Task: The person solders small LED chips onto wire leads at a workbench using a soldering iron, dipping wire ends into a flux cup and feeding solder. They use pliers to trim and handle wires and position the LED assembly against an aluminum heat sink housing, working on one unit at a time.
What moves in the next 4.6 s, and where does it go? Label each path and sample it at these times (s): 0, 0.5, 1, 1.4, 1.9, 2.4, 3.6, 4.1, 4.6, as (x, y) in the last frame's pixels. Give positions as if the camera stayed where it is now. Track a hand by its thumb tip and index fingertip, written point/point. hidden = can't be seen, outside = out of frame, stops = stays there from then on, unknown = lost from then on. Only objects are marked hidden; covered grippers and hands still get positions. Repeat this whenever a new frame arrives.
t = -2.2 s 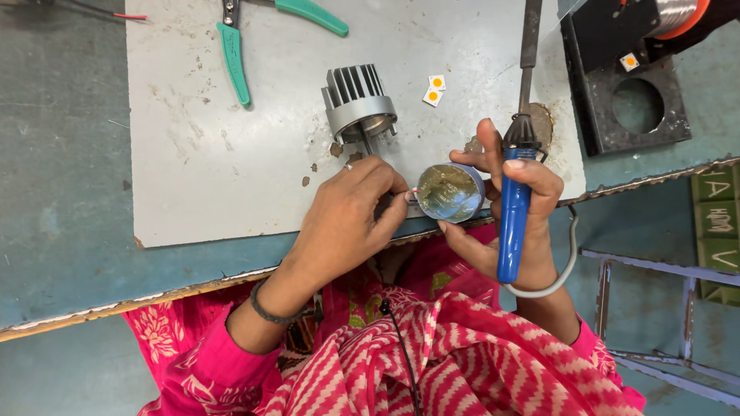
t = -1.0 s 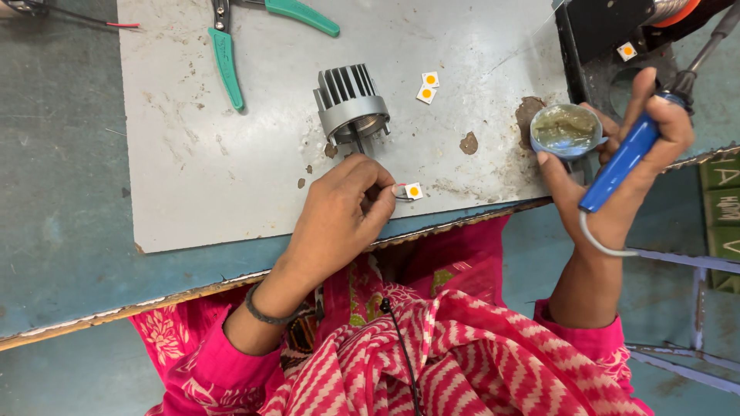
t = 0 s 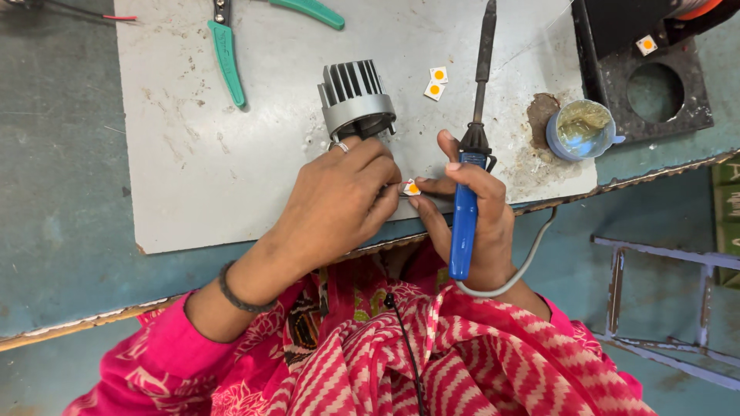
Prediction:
blue soldering iron: (473, 148) (471, 150) (472, 147) (474, 146) (473, 144) (472, 142) (551, 191) (537, 187) (531, 188)
right hand: (415, 198)/(456, 172) (412, 200)/(454, 171) (411, 199)/(454, 169) (412, 199)/(455, 167) (412, 200)/(455, 167) (413, 200)/(454, 165) (580, 178)/(570, 183) (553, 168)/(548, 173) (547, 171)/(546, 173)

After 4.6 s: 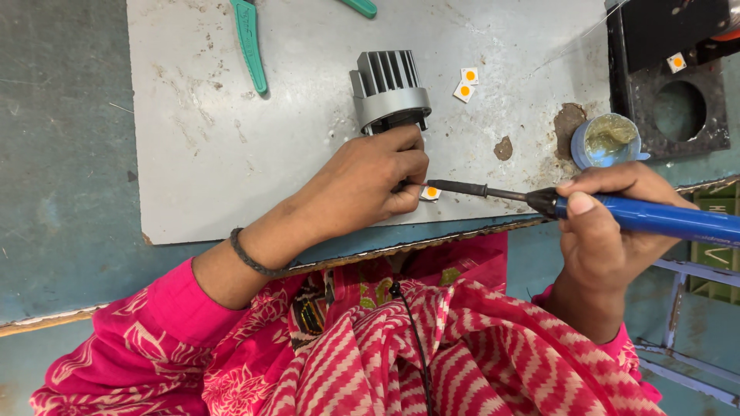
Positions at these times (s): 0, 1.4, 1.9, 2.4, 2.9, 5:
blue soldering iron: (562, 205) (557, 202) (556, 210) (564, 205) (562, 206) outside
finned aluminum heat sink with wires: (390, 90) (389, 90) (390, 89) (392, 89) (394, 88) (180, 238)
white and yellow LED chip: (431, 192) (431, 192) (431, 192) (431, 192) (431, 192) (90, 265)
left hand: (416, 191)/(412, 181) (415, 192)/(409, 183) (413, 192)/(409, 181) (413, 191)/(412, 180) (414, 191)/(410, 180) (32, 198)/(35, 181)
right hand: (583, 190)/(577, 190) (575, 190)/(571, 185) (571, 205)/(569, 195) (587, 197)/(580, 191) (585, 198)/(576, 193) (410, 307)/(449, 249)

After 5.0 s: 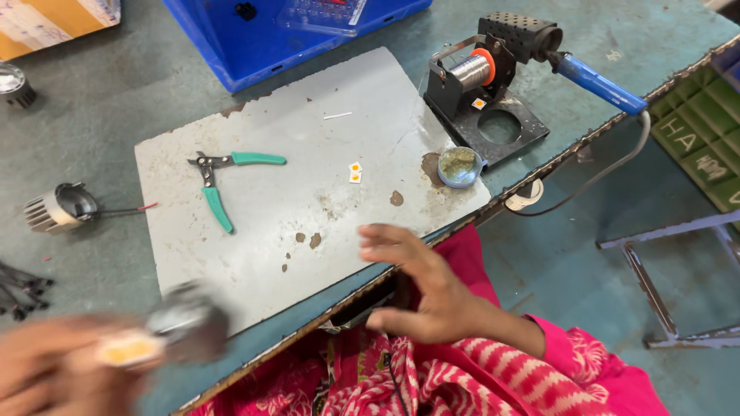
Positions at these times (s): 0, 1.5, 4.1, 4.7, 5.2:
finned aluminum heat sink with wires: (187, 324) outside hidden hidden hidden
finned aluminum heat sink with wires: (60, 209) hidden hidden (184, 245) (183, 255)
white and yellow LED chip: (129, 349) outside hidden hidden hidden
left hand: (95, 315)/(96, 306) outside (128, 198)/(128, 185) (254, 226)/(255, 223) (274, 249)/(271, 252)
right hand: (376, 322)/(369, 259) (322, 277)/(312, 226) (511, 211)/(536, 172) (432, 237)/(438, 202) (382, 243)/(379, 210)

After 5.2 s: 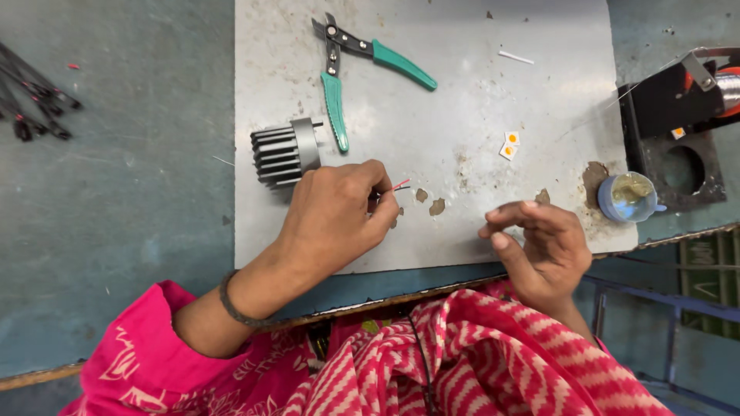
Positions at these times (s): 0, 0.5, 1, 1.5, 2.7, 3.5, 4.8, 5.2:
finned aluminum heat sink with wires: (286, 154) (300, 150) (311, 145) (307, 126) (310, 110) (310, 111) (308, 120) (307, 120)
green-handled pliers: (353, 65) (353, 65) (390, 84) (462, 179) (430, 184) (435, 176) (417, 177) (401, 183)
left hand: (390, 193)/(381, 193) (398, 209)/(386, 198) (405, 202)/(397, 196) (386, 169)/(383, 167) (387, 154)/(377, 160) (377, 153)/(376, 152) (343, 158)/(345, 149) (343, 159)/(346, 157)
right hand: (498, 235)/(527, 205) (370, 77)/(381, 30) (402, 119)/(395, 47) (465, 227)/(434, 143) (454, 235)/(406, 175) (457, 226)/(426, 181) (449, 228)/(390, 167) (438, 230)/(377, 178)

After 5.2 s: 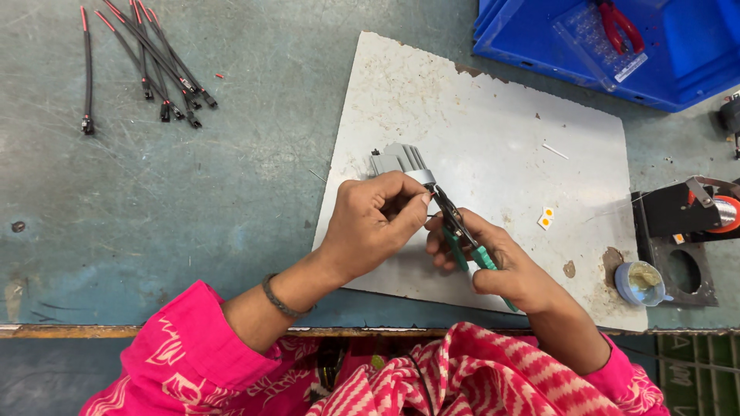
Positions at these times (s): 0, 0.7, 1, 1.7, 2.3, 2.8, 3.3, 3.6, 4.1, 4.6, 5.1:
blue flux cup: (639, 283) (639, 283) (639, 283) (639, 283) (639, 283) (639, 283) (597, 281) (533, 256) (517, 252) stops
finned aluminum heat sink with wires: (401, 163) (401, 165) (401, 164) (388, 175) (377, 183) (373, 189) (387, 191) (394, 188) (397, 183) stops
green-handled pliers: (460, 233) (459, 234) (460, 234) (573, 153) (471, 120) stops
left hand: (425, 201)/(424, 200) (423, 200)/(417, 209) (421, 201)/(417, 209) (431, 227)/(430, 235) (432, 246)/(440, 236) (443, 231)/(441, 223) (446, 240)/(449, 233) (469, 245)/(468, 241) (474, 244)/(465, 241) (471, 247)/(463, 242) (472, 240)/(464, 237)
right hand: (484, 283)/(432, 226) (476, 278)/(439, 235) (477, 275)/(441, 237) (568, 193)/(558, 123) (493, 172)/(506, 117) (579, 313)/(679, 285) (554, 293)/(648, 265) (497, 279)/(591, 237) (484, 277)/(588, 244) stops

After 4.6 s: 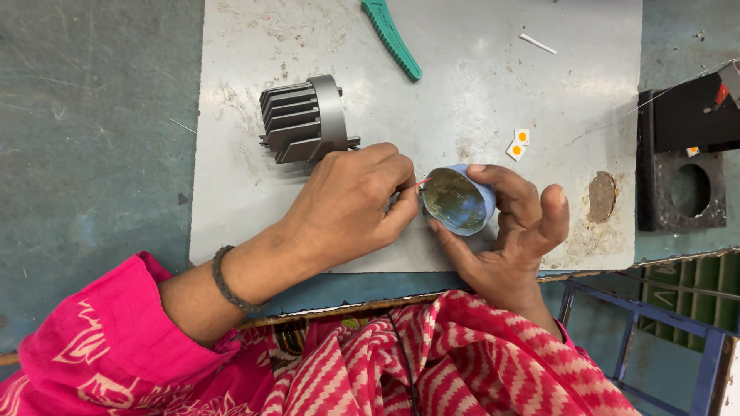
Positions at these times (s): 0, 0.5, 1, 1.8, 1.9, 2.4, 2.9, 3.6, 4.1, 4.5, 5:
blue flux cup: (458, 200) (459, 200) (461, 195) (464, 193) (461, 195) (456, 202) (473, 193) (461, 197) (533, 173) (596, 177) (596, 177)
finned aluminum heat sink with wires: (304, 119) (301, 116) (302, 115) (301, 113) (301, 114) (299, 113) (298, 112) (299, 115) (296, 114) (288, 124) (290, 124)
left hand: (412, 192)/(402, 186) (412, 184)/(402, 180) (411, 185)/(404, 182) (414, 179)/(404, 179) (414, 177)/(402, 176) (415, 175)/(403, 175) (411, 183)/(403, 180) (412, 189)/(405, 184) (408, 187)/(404, 182) (399, 181)/(398, 171) (398, 193)/(393, 185)
right hand: (435, 221)/(551, 188) (435, 222)/(554, 189) (436, 220)/(561, 177) (440, 219)/(568, 166) (440, 220)/(567, 166) (437, 225)/(558, 178) (451, 214)/(585, 175) (440, 219)/(565, 169) (498, 194)/(645, 163) (559, 183)/(684, 156) (510, 198)/(539, 144)

